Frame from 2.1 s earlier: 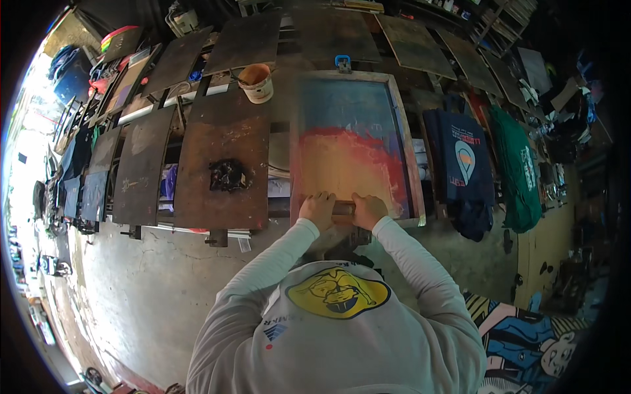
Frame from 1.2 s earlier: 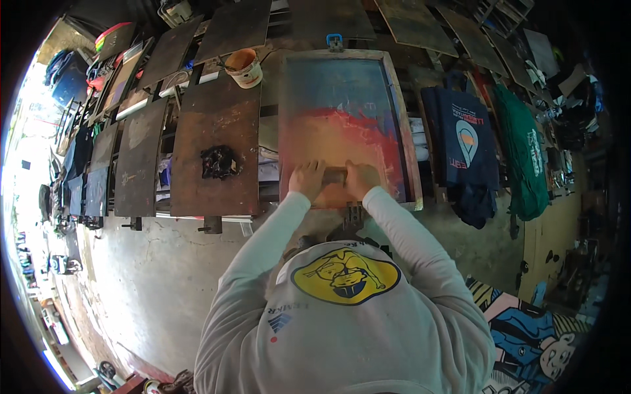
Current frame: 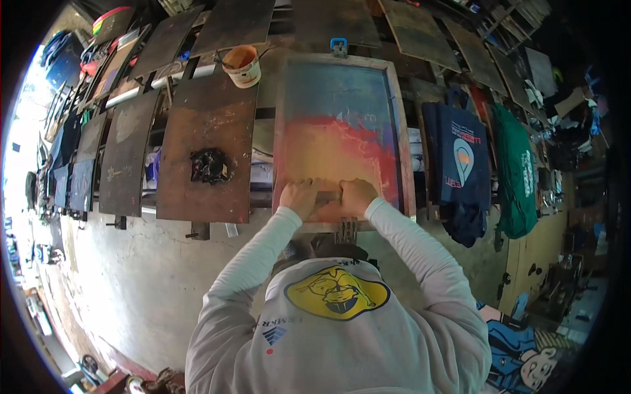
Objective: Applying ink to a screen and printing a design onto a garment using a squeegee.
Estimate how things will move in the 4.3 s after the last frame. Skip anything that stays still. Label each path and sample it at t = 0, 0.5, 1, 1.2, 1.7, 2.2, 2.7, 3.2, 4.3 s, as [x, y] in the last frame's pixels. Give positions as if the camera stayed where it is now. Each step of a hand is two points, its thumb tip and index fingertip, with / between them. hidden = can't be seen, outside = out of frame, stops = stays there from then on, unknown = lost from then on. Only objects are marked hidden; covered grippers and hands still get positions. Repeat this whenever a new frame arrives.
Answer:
wooden squeegee with orange ink: [328, 197] [325, 131] [330, 193] [354, 196] [404, 307] [438, 247] [381, 184] [412, 168] [369, 182]
left hand: [322, 202]/[315, 186] [320, 137]/[314, 120] [324, 205]/[319, 180] [294, 245]/[285, 226] [242, 261]/[239, 254] [305, 251]/[301, 242] [335, 224]/[334, 221] [306, 230]/[304, 227] [352, 181]/[363, 166]
right hand: [340, 201]/[345, 190] [339, 134]/[340, 129] [344, 197]/[347, 187] [363, 213]/[370, 206] [394, 278]/[415, 266] [405, 257]/[412, 247] [379, 213]/[377, 206] [392, 183]/[392, 175] [354, 196]/[362, 203]

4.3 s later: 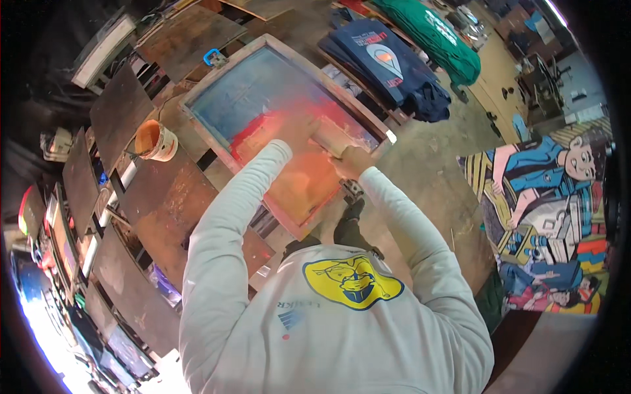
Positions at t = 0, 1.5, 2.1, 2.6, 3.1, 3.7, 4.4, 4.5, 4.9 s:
wooden squeegee with orange ink: [330, 138] [299, 164] [283, 145] [289, 162] [309, 186] [282, 157] [267, 145] [279, 156] [302, 174]
left hand: [317, 150]/[314, 131] [289, 165]/[289, 149] [276, 155]/[266, 147] [283, 172]/[272, 166] [308, 197]/[293, 193] [285, 166]/[270, 159] [269, 150]/[258, 146] [277, 163]/[266, 158] [303, 177]/[291, 178]
right hand: [329, 158]/[339, 159] [306, 181]/[314, 182] [301, 146]/[298, 136] [304, 155]/[297, 150] [321, 184]/[315, 175] [296, 160]/[284, 148] [278, 137]/[276, 130] [288, 148]/[284, 143] [308, 168]/[300, 161]

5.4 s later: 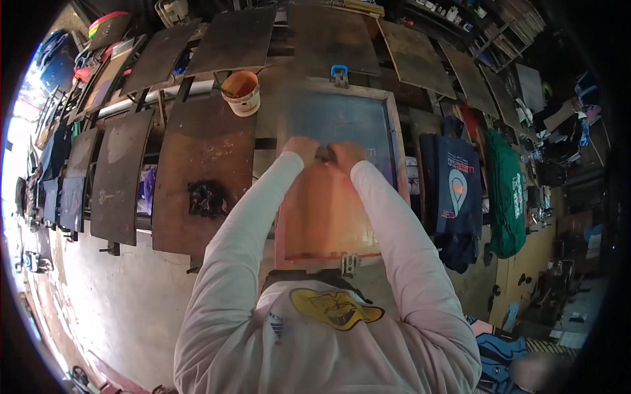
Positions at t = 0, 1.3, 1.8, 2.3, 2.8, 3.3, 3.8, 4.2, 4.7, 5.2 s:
wooden squeegee with orange ink: [324, 155] [315, 215] [334, 194] [323, 244] [325, 222] [325, 217] [323, 219] [322, 215] [322, 212] [338, 201]
left hand: [321, 160]/[314, 154] [313, 221]/[311, 207] [329, 200]/[326, 187] [316, 248]/[314, 233] [319, 228]/[315, 216] [322, 223]/[319, 208] [314, 226]/[319, 206] [315, 221]/[319, 200] [313, 223]/[320, 199] [326, 205]/[334, 194]
right hand: [329, 163]/[332, 152] [330, 224]/[331, 215] [343, 197]/[345, 192] [328, 251]/[332, 238] [330, 229]/[331, 219] [332, 221]/[330, 209] [331, 227]/[330, 207] [332, 222]/[330, 204] [332, 222]/[328, 199] [339, 214]/[344, 198]

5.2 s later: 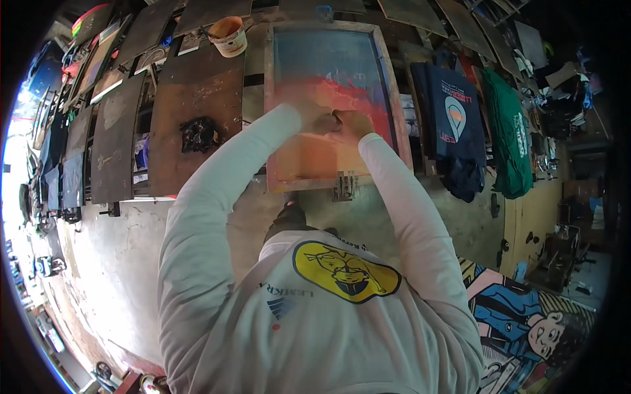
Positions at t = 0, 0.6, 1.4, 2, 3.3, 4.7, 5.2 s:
wooden squeegee with orange ink: [328, 122] [311, 150] [316, 122] [321, 143] [315, 97] [306, 152] [378, 141]
left hand: [316, 126]/[325, 116] [301, 160]/[308, 141] [304, 127]/[306, 118] [307, 142]/[308, 139] [314, 120]/[304, 102] [282, 153]/[296, 139] [311, 192]/[307, 188]
right hand: [331, 136]/[335, 119] [324, 150]/[324, 146] [325, 131]/[319, 123] [329, 151]/[327, 144] [315, 96]/[310, 94] [319, 161]/[325, 159] [388, 148]/[394, 143]

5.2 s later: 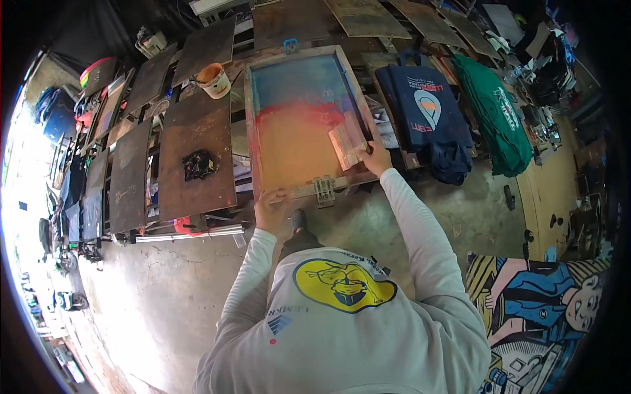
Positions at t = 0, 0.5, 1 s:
left hand: [288, 198]/[285, 195] [268, 208]/[271, 209] [245, 153]/[245, 154]
right hand: [361, 149]/[367, 144] [374, 192]/[373, 188] [383, 142]/[384, 139]

